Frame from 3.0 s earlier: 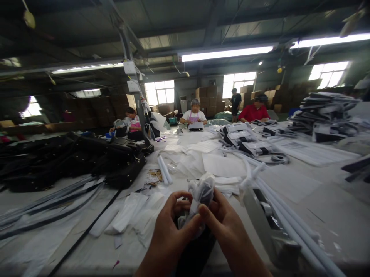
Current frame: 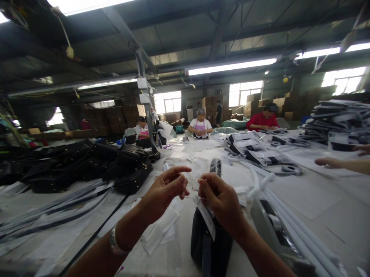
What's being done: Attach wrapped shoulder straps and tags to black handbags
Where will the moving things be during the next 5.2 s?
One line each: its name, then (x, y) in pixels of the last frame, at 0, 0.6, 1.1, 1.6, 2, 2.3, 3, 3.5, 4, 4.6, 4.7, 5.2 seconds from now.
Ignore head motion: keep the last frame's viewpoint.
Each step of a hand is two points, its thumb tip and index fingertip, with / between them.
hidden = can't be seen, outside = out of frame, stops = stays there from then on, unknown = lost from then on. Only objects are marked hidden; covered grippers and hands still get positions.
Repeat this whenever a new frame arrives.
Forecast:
white hang tag with string: (206, 215) (202, 218) (212, 222) (230, 226) (232, 214) (246, 232) (233, 221) (232, 224) (234, 209) (219, 209) (215, 211) (200, 212)
left hand: (186, 178)/(191, 171) (201, 178)/(205, 168) (212, 182)/(214, 172) (224, 197)/(229, 190) (239, 193)/(242, 189) (221, 188)/(223, 185) (213, 200)/(214, 201) (198, 193)/(200, 194) (204, 204)/(203, 189) (209, 208)/(205, 188) (209, 208)/(207, 188) (197, 210)/(191, 194)
right hand: (200, 181)/(200, 185) (196, 225)/(192, 192) (206, 226)/(202, 213) (231, 216)/(216, 219) (224, 221)/(226, 192) (235, 206)/(229, 211) (212, 197)/(213, 210) (219, 215)/(216, 206) (224, 207)/(224, 205) (211, 207)/(204, 199) (213, 209)/(204, 200) (213, 203)/(209, 206)

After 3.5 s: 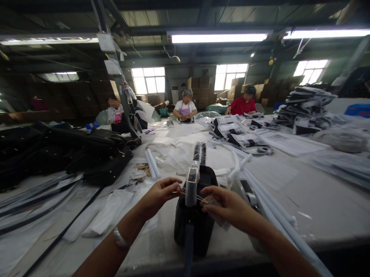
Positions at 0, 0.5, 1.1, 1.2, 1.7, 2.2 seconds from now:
white hang tag with string: (217, 212) (220, 198) (204, 201) (200, 202) (183, 205) (178, 232)
left hand: (180, 184)/(183, 183) (188, 196)/(187, 179) (193, 201)/(189, 178) (194, 200)/(192, 179) (179, 203)/(174, 186) (173, 235)/(167, 219)
right hand: (204, 205)/(200, 195) (210, 199)/(209, 195) (196, 198)/(188, 190) (197, 199)/(188, 190) (197, 195)/(193, 198) (189, 191)/(192, 184)

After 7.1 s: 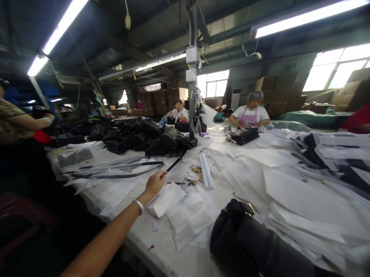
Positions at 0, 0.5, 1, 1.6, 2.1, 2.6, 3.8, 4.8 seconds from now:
black handbag with gold clasp: (260, 248) (260, 248) (260, 248) (260, 248) (247, 250) (238, 245) (232, 247) (227, 247)
black shoulder strap in white wrap: (110, 172) (111, 172) (144, 185) hidden hidden hidden hidden hidden
left hand: (167, 174)/(168, 172) (152, 168)/(150, 164) (173, 177)/(177, 180) outside outside outside outside outside

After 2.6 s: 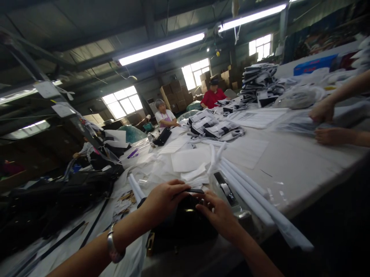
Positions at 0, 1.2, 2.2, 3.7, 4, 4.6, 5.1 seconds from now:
black handbag with gold clasp: (179, 222) (176, 227) (174, 232) (183, 228) (182, 228) (177, 231) (179, 231)
black shoulder strap in white wrap: (142, 242) (150, 244) (152, 246) (141, 276) outside (136, 274) (132, 276)
left hand: (187, 193)/(193, 189) (190, 207)/(191, 202) (192, 214)/(195, 211) (185, 214)/(194, 208) (194, 224)/(194, 214) (188, 219)/(189, 213) (189, 226)/(189, 216)
right hand: (197, 205)/(193, 197) (193, 208)/(191, 201) (192, 215)/(192, 203) (195, 213)/(197, 212) (194, 215)/(195, 216) (198, 214)/(192, 210) (189, 217)/(191, 219)

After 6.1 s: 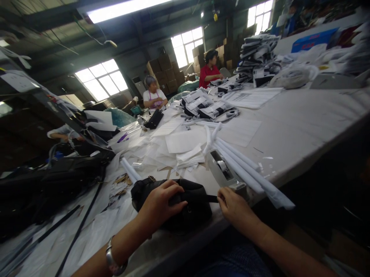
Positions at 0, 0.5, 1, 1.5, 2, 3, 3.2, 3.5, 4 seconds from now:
black handbag with gold clasp: (175, 206) (177, 205) (179, 205) (185, 204) (185, 202) (182, 201) (181, 200) (180, 199) (178, 197)
left hand: (184, 202)/(185, 194) (184, 202)/(185, 194) (188, 190)/(183, 195) (190, 196)/(182, 197) unknown
right hand: (221, 198)/(219, 201) (222, 198)/(219, 199) (195, 192)/(192, 190) (194, 194)/(195, 194) (194, 195)/(193, 192) (194, 201)/(194, 197) (194, 201)/(196, 197) stops

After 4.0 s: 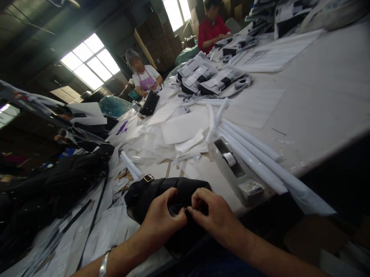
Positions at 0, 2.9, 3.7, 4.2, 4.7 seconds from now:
black handbag with gold clasp: (171, 214) (135, 273) (153, 241) (136, 266) (138, 268)
black shoulder strap in white wrap: hidden hidden (195, 248) (180, 260) outside
left hand: (183, 208)/(184, 200) outside/(163, 192) (106, 199)/(111, 177) (83, 216)/(112, 184) (102, 210)/(114, 189)

